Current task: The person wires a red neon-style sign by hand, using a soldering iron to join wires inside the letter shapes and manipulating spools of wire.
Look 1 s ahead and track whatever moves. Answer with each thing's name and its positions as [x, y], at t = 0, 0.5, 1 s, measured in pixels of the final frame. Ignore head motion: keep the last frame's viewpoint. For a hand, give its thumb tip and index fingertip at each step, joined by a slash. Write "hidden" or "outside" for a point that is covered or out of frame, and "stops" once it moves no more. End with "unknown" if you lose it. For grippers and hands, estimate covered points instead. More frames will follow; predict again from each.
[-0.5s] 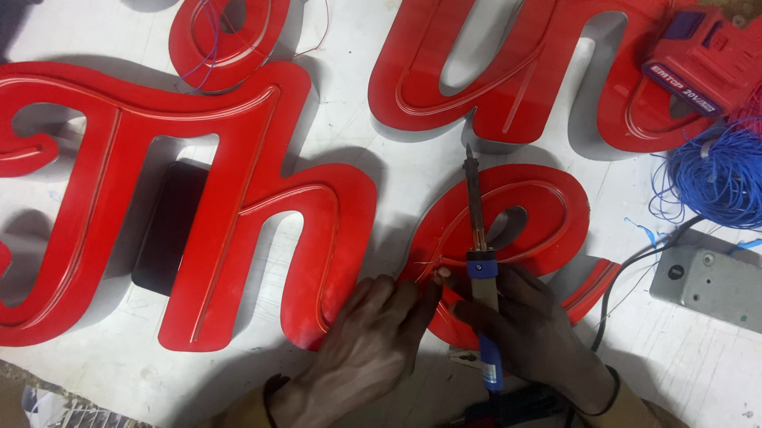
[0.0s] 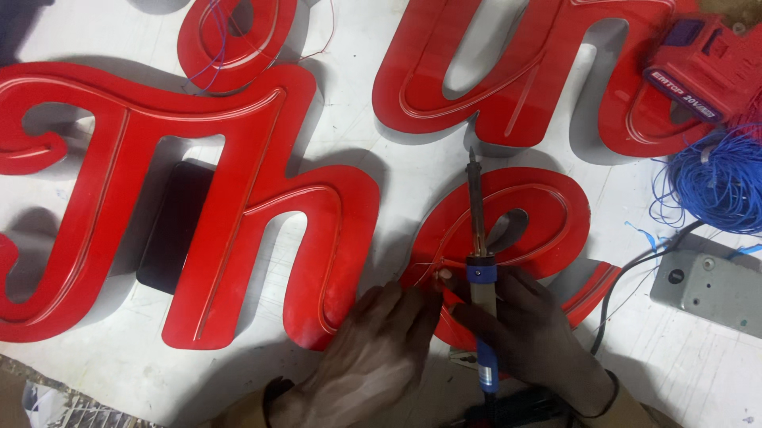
left hand: [414, 330]/[436, 298] [437, 331]/[446, 320] [410, 299]/[423, 296]
right hand: [463, 314]/[457, 308] [460, 317]/[459, 308] [459, 322]/[439, 307]

